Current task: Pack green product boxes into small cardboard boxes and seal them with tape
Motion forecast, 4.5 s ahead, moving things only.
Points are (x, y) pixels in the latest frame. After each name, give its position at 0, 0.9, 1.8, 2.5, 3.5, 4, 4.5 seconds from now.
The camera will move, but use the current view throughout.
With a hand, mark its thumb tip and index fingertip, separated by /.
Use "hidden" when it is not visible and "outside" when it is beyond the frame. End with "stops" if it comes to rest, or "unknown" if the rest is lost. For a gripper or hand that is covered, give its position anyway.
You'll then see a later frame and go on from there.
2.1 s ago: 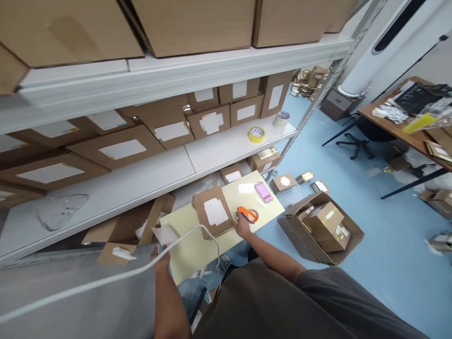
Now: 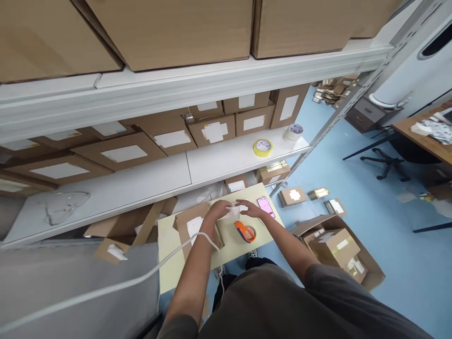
white adhesive label: (233, 213) (225, 220) (219, 212) (223, 223) (203, 216) (130, 248) (72, 303)
white label backing paper: hidden hidden hidden hidden (230, 224) (163, 245) (88, 267)
left hand: (229, 212)/(232, 211) (232, 212)/(222, 214) (215, 206)/(208, 213) (230, 224)/(229, 223) (191, 218)/(195, 221) (114, 261)/(128, 258) (68, 316)/(88, 306)
right hand: (239, 214)/(236, 207) (240, 212)/(240, 210) (233, 222)/(234, 223) (229, 226)/(231, 226) (243, 219)/(249, 221) (176, 233)/(184, 226) unknown

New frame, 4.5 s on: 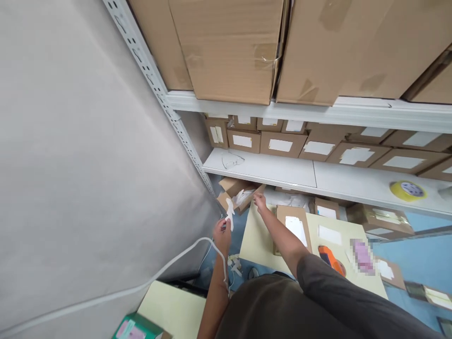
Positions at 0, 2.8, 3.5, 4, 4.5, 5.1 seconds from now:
small taped cardboard box: (293, 229) (284, 226) (271, 225) (279, 224) (286, 222) (311, 220)
white adhesive label: (230, 213) (291, 226) hidden hidden hidden hidden
left hand: (229, 218)/(231, 221) (283, 230)/(280, 222) (265, 225)/(262, 222) unknown

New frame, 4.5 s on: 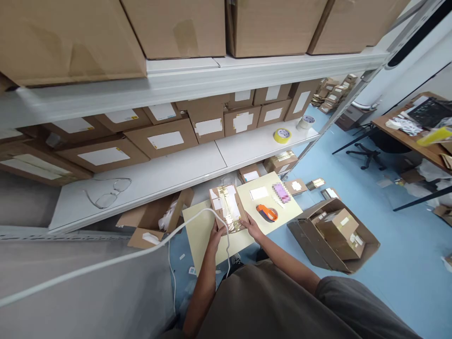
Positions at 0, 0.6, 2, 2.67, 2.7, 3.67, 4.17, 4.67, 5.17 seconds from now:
small taped cardboard box: (228, 208) (243, 193) (360, 214) stops
left hand: (227, 220)/(225, 215) (256, 204)/(247, 197) (330, 183)/(320, 179) (249, 210)/(241, 205) (245, 213)/(237, 208) (266, 229)/(262, 225) (262, 227)/(260, 225) (260, 205)/(256, 199) (248, 207)/(252, 207)
right hand: (240, 220)/(240, 211) (270, 202)/(268, 195) (358, 189)/(358, 185) (279, 196)/(274, 187) (275, 198)/(271, 188) (271, 216)/(269, 215) (269, 216)/(265, 209) (273, 213)/(271, 206) (272, 215)/(269, 208)

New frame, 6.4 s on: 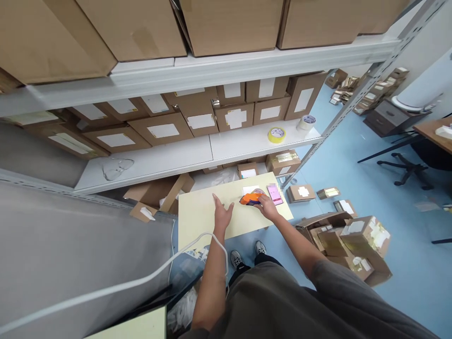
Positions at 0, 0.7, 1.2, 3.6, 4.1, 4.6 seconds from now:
orange tape dispenser: (251, 199) (262, 207) (256, 210) stops
green product box: hidden outside outside (179, 232) (224, 209) (226, 205)
left hand: (232, 201)/(219, 192) (224, 226)/(221, 224) (188, 278)/(182, 272) (187, 243)/(178, 236) (224, 212)/(222, 206) (219, 202)/(223, 195)
right hand: (255, 205)/(255, 203) (264, 212)/(261, 210) (213, 230)/(208, 224) (183, 238)/(180, 228) (226, 206)/(228, 207) (229, 208)/(228, 199)

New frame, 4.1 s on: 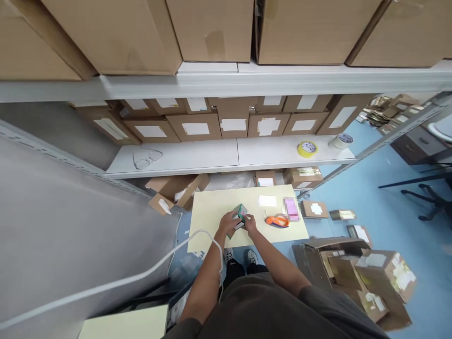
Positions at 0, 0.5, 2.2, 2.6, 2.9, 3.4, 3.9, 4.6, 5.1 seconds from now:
green product box: (239, 216) (243, 211) (246, 206) (245, 209) stops
pink tumbler: hidden hidden (245, 200) (247, 183) (246, 187) (250, 182) (254, 179) (253, 179) (253, 186)
left hand: (241, 219)/(239, 212) (237, 207)/(241, 201) (244, 215)/(245, 201) unknown
right hand: (243, 213)/(243, 213) (246, 215)/(246, 206) (240, 205)/(247, 197) (250, 173)/(258, 172) (242, 175)/(253, 173) (246, 200)/(255, 171) (250, 201)/(261, 170) (247, 201)/(266, 171) (251, 203)/(261, 177)

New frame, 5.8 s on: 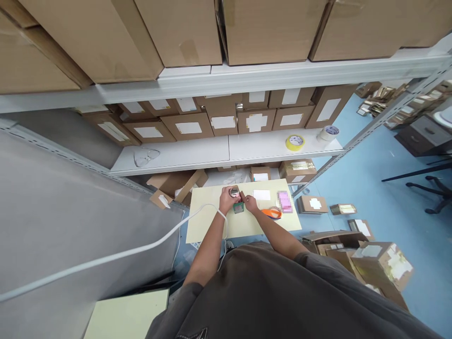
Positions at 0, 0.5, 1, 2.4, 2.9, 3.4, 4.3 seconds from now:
green product box: (239, 205) (237, 201) (236, 202) (234, 201) (225, 197) (193, 192) (191, 190)
left hand: (238, 198)/(234, 188) (242, 203)/(235, 196) (236, 197)/(235, 195) (235, 203)/(236, 199) (227, 199)/(223, 190) unknown
right hand: (242, 197)/(245, 202) (242, 201)/(245, 204) (238, 206)/(237, 202) (239, 200)/(241, 200) (228, 200)/(229, 196) (196, 194)/(198, 190) (228, 196)/(227, 187)

